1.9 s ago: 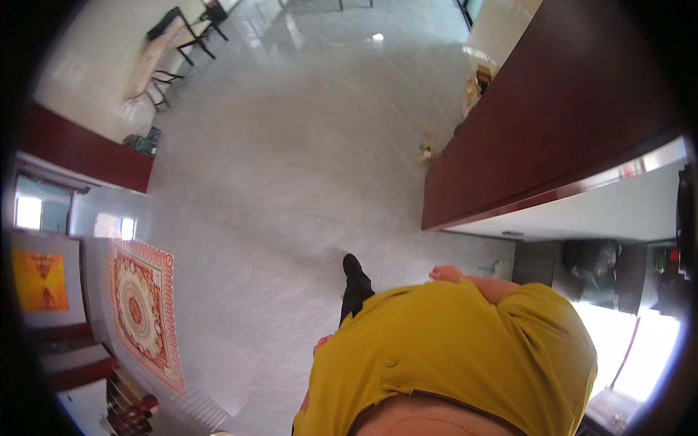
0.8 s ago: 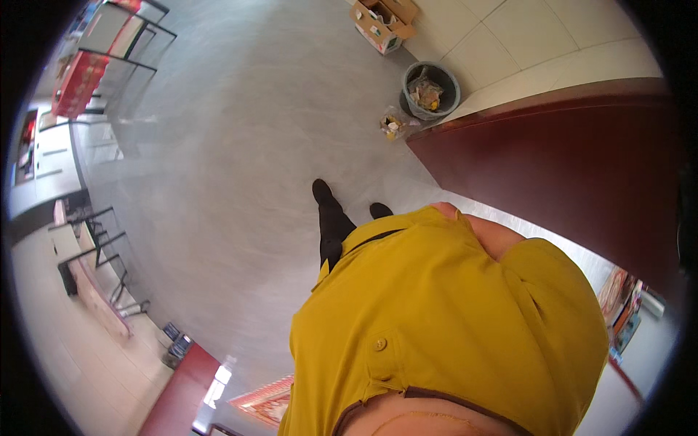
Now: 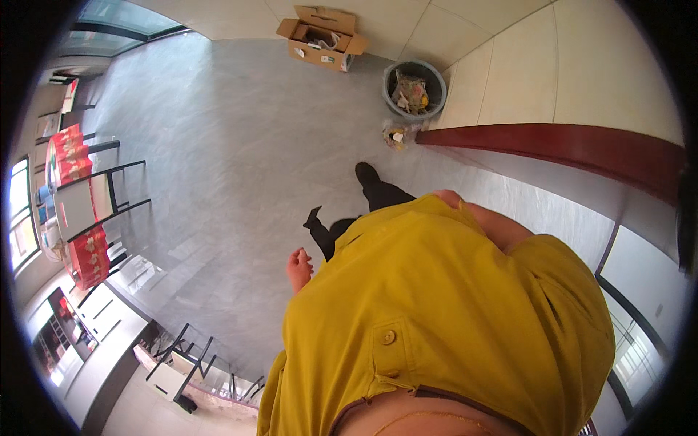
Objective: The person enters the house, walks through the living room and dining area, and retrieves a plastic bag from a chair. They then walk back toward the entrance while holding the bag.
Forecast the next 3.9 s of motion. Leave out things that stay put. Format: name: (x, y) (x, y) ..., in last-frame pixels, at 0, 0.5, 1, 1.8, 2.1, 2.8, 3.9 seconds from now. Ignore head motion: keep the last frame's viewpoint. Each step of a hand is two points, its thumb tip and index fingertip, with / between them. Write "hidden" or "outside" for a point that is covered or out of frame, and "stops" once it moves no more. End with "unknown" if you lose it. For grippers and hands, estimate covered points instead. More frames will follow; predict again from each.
left hand: (303, 249)/(302, 248) (276, 244)/(279, 244) (200, 220)/(204, 221) (183, 191)/(187, 196) (139, 167)/(143, 170) unknown
right hand: (427, 200)/(426, 203) (406, 187)/(406, 188) (322, 148)/(330, 146) (214, 45)/(218, 44) (202, 56)/(206, 55) (154, 24)/(158, 24) (144, 7)/(147, 7)

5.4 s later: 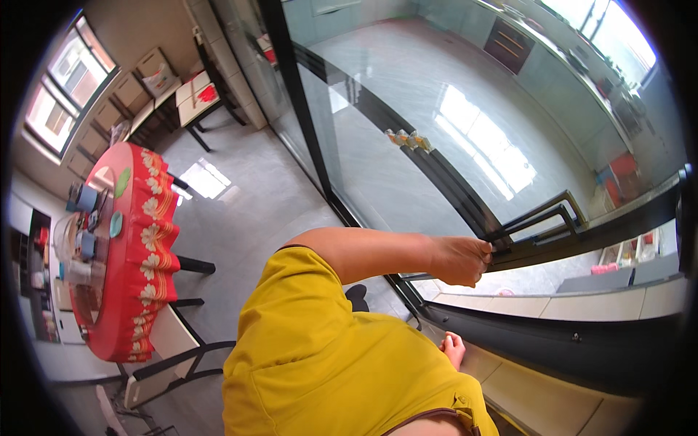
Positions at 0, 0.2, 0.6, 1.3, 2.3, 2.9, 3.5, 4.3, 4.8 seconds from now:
black-framed sliding glass door: (420, 147) (408, 126) (381, 103) (381, 103) (381, 103) hidden hidden hidden hidden
left hand: (468, 274)/(464, 270) (456, 258)/(447, 251) (335, 294)/(329, 292) (227, 191)/(227, 189) (161, 142)/(160, 143) (148, 132)/(145, 133) (128, 137)/(127, 137) (143, 103)/(143, 101) (146, 94)/(147, 92)
right hand: (449, 336)/(446, 334) (449, 335)/(446, 333) (422, 327)/(420, 325) (345, 226)/(346, 227) (239, 129)/(242, 133) (226, 112)/(228, 114) (196, 111)/(197, 113) (186, 91)/(187, 93) (181, 74)/(186, 71)

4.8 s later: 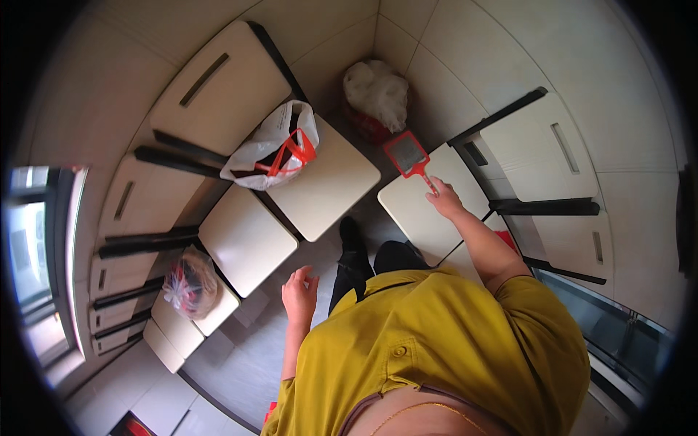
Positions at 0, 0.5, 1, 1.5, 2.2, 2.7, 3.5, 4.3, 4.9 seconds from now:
clear plastic bag: hidden (387, 100) (388, 102) (398, 96) (424, 105) (412, 107) (395, 127) (358, 197) (331, 208)
left hand: (316, 280)/(311, 271) (330, 248)/(329, 240) (334, 249)/(333, 242) (363, 157)/(348, 145) (350, 98)/(352, 95) (380, 115)/(386, 117) (370, 119)/(366, 113) (343, 214)/(345, 205) (324, 226)/(319, 216)
right hand: (427, 195)/(429, 175) (389, 137)/(391, 126) (395, 116)/(398, 115) (428, 96)/(416, 102) (483, 143)/(477, 143) (455, 139)/(445, 137) (413, 175)/(408, 173) (387, 190)/(383, 193) (381, 177)/(382, 173)

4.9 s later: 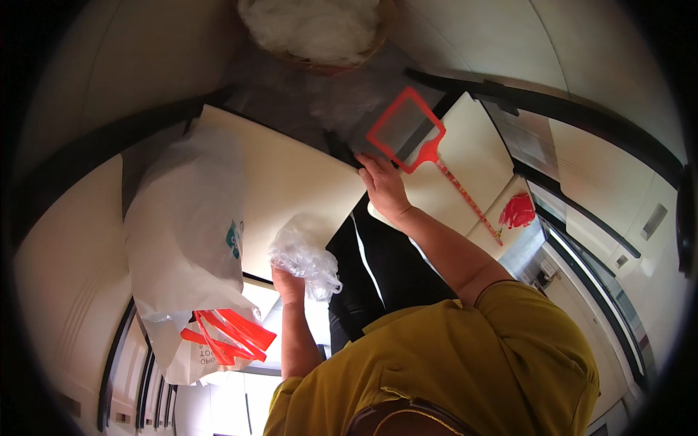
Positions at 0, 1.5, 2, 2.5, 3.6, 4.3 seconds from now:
clear plastic bag: (305, 256) (309, 271) (322, 258) (350, 74) (343, 14) hidden
clear plastic bag: (344, 100) (328, 111) (418, 93) (425, 174) (415, 166) (453, 219)
left hand: (301, 258)/(289, 247) (311, 267)/(297, 257) (309, 255)/(299, 242) (323, 80)/(314, 55) (341, 30)/(343, 12) (348, 303)/(352, 289)
right hand: (365, 171)/(362, 159) (337, 105)/(332, 108) (398, 114)/(386, 102) (421, 198)/(426, 184) (421, 184)/(419, 185) (453, 235)/(451, 227)

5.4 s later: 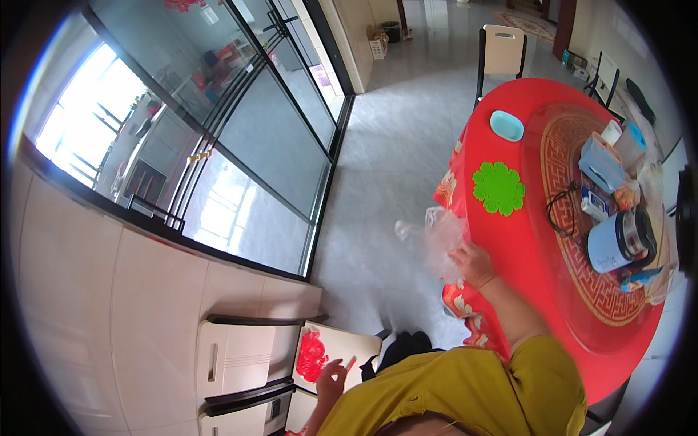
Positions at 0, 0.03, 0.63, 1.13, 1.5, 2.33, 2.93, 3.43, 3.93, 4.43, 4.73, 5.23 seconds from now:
clear plastic bag: (438, 242) (433, 242) (452, 229) (440, 162) (429, 123) (434, 59) (443, 35) (464, 29) (448, 6) (449, 0) outside outside
left hand: (344, 370)/(341, 362) (344, 364)/(341, 356) (357, 208)/(358, 199) (383, 129)/(386, 122) (319, 190)/(318, 192) (378, 67)/(378, 67) (373, 58)/(370, 59) (413, 30)/(413, 30) (403, 28)/(401, 29) outside outside outside
right hand: (457, 256)/(457, 252) (454, 257)/(454, 253) (460, 257)/(459, 251) (444, 184)/(445, 180) (433, 133)/(434, 131) (435, 60)/(437, 62) (443, 35)/(445, 36) (465, 29)/(466, 31) (448, 7)/(449, 8) (450, 0)/(451, 2) outside outside

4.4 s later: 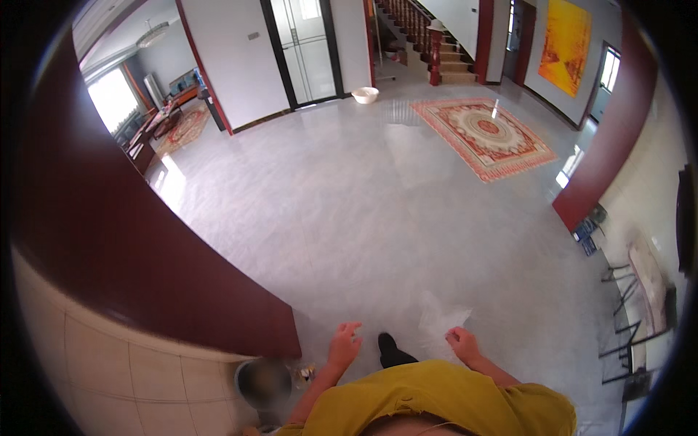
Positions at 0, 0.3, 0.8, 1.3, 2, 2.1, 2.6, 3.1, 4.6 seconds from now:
clear plastic bag: (442, 318) (373, 249) (330, 207) (293, 156) (242, 140) (238, 132) (204, 144) (190, 147) (178, 149)
left hand: (359, 340)/(358, 326) (327, 302)/(323, 290) (280, 228)/(279, 221) (250, 164)/(250, 160) (195, 159)/(197, 158) (192, 157)/(194, 155) (175, 163)/(173, 161) (157, 153)/(157, 154) (140, 180)/(140, 183)
right hand: (448, 337)/(449, 336) (385, 264)/(388, 262) (337, 213)/(340, 215) (298, 160)/(302, 162) (243, 143)/(247, 144) (237, 136)/(242, 137) (206, 142)/(208, 143) (191, 146)/(192, 147) (179, 146)/(180, 145)

